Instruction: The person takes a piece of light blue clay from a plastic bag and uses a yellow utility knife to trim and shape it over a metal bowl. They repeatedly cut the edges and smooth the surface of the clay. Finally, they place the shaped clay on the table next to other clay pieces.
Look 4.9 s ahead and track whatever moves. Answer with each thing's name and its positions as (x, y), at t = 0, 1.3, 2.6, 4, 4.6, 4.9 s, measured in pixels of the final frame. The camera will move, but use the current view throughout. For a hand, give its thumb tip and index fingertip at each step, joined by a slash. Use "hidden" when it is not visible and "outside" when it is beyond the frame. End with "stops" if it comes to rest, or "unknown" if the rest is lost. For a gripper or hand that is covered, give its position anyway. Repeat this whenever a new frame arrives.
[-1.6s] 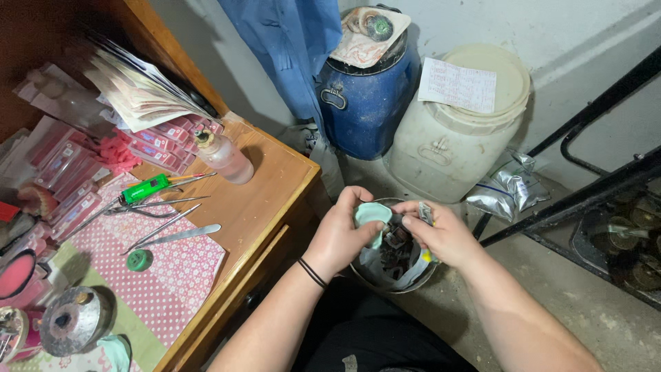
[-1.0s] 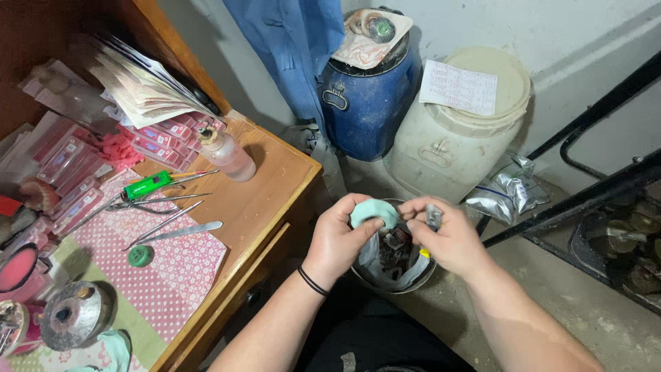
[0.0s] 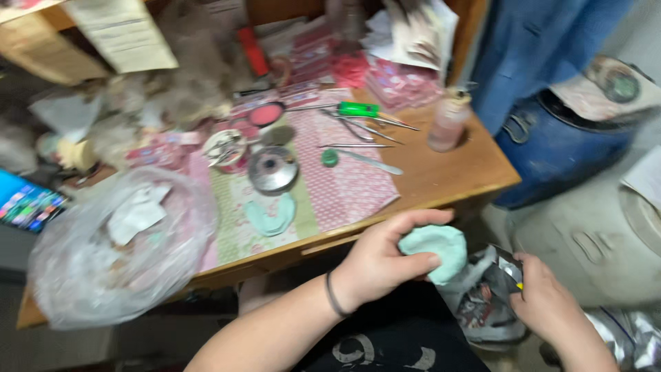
light blue solid arch-shaped clay piece: (438, 249) hidden hidden (234, 219) stops
yellow utility knife: (513, 274) (374, 179) stops
clear plastic bag: (122, 246) (19, 258) outside (657, 282) (573, 297) (565, 295)
crumpled white paper: (137, 213) (137, 213) (162, 170) hidden hidden hidden
left hand: (440, 262)/(448, 219) (81, 254)/(76, 244) outside (586, 263)/(590, 244) (523, 284)/(522, 286) (505, 274)/(505, 274)
right hand: (520, 298)/(519, 258) (142, 253)/(133, 245) (164, 211)/(156, 190) outside (605, 322)/(597, 327) (605, 341)/(600, 330)

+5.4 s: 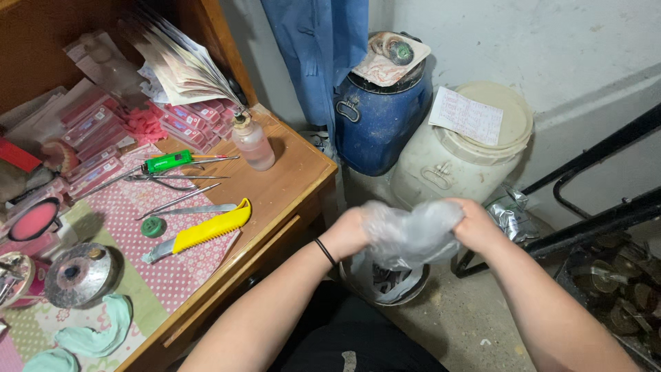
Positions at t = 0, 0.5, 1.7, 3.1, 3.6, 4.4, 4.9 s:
yellow utility knife: (203, 230) (203, 230) (203, 230) (203, 230) (203, 230) (185, 238) (143, 157)
clear plastic bag: (411, 234) (411, 223) (312, 297) outside outside outside outside
left hand: (398, 231)/(401, 225) (377, 190)/(380, 201) (315, 365)/(303, 216) outside outside outside outside/(11, 352)
right hand: (438, 221)/(427, 212) (462, 184)/(440, 183) (310, 304)/(292, 280) outside outside (192, 249)/(184, 235) (166, 157)/(165, 153)

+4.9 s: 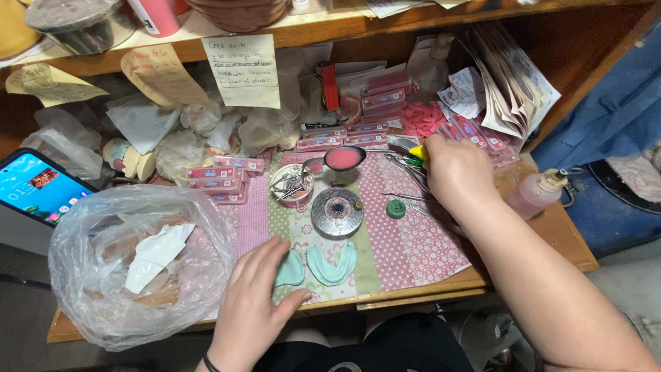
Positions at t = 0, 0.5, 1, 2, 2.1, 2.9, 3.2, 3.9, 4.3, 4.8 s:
light blue solid arch-shaped clay piece: (290, 270) (304, 276) (309, 271) (319, 262) stops
light blue U-shaped clay piece: (332, 271) (332, 271) (373, 269) (393, 256) (391, 256) stops
yellow utility knife: (417, 151) (440, 158) stops
green bottle cap: (396, 209) (393, 207) (407, 209) (436, 211) stops
left hand: (308, 291)/(288, 244) (328, 285)/(312, 262) (370, 288)/(352, 245) (343, 287)/(315, 243) (340, 284)/(311, 244) (338, 277)/(307, 223) (335, 279)/(308, 223) (335, 284)/(309, 225) stops
right hand: (437, 162)/(438, 158) (396, 226)/(382, 211) (436, 221)/(423, 211) (388, 271)/(388, 222) (388, 270)/(388, 220) (389, 269)/(397, 205) (387, 270)/(397, 206) outside outside outside

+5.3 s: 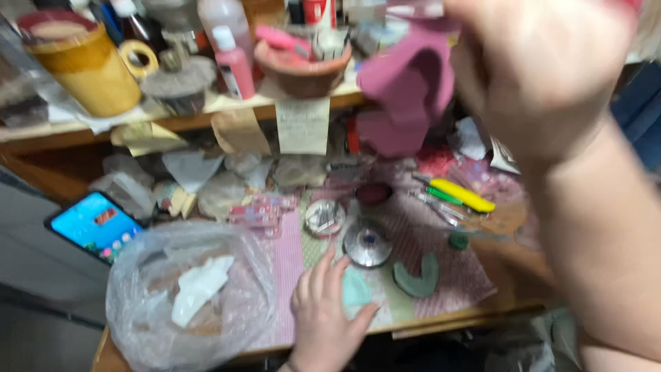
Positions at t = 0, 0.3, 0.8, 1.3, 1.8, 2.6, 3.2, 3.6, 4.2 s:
pink wax plate: hidden (389, 198) (389, 198) (396, 194) (305, 255) (316, 254) (321, 255) (304, 259) (309, 254)
pink wax plate: (418, 17) (410, 136) (474, 203) (441, 241) (441, 245) (441, 245) (468, 245) hidden hidden
pink wax plate: hidden (429, 182) (429, 182) (429, 182) (426, 191) (464, 231) (461, 228) (469, 247) (489, 256)
left hand: (377, 307)/(346, 261) (422, 273)/(390, 230) (381, 237)/(366, 229) (395, 202)/(376, 196) (291, 251)/(293, 238) (308, 255)/(298, 227) (320, 263)/(304, 231) (303, 267)/(284, 236) (308, 262)/(289, 227)
right hand: (472, 14)/(446, 2) (435, 162)/(444, 132) (501, 185)/(491, 179) (454, 217)/(450, 207) (439, 203)/(435, 201) (468, 231)/(474, 232) (481, 234)/(480, 223) (497, 262)/(476, 248) (423, 182)/(417, 169)

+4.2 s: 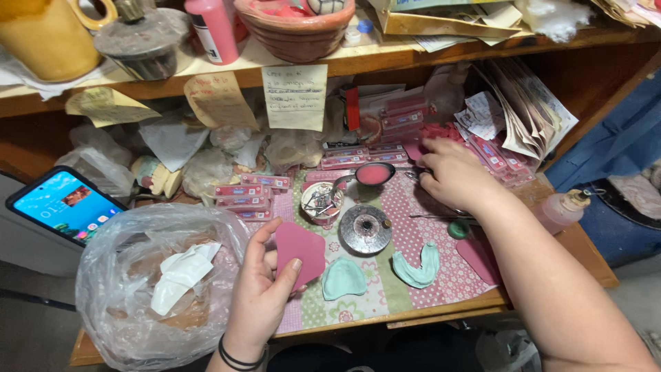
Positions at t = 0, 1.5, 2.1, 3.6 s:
pink wax plate: (299, 253) (286, 238) (267, 241) (267, 241)
pink wax plate: (415, 151) (489, 256) (489, 256) hidden
small bottle of pink liquid with brass nozzle: (560, 212) (560, 212) (560, 212) (454, 229)
left hand: (298, 261)/(279, 223) (283, 253)/(290, 232) (327, 290)/(331, 279) (338, 285)/(335, 278)
right hand: (424, 175)/(418, 161) (455, 323)/(445, 317) (558, 246)/(582, 258) (436, 242)/(458, 205)

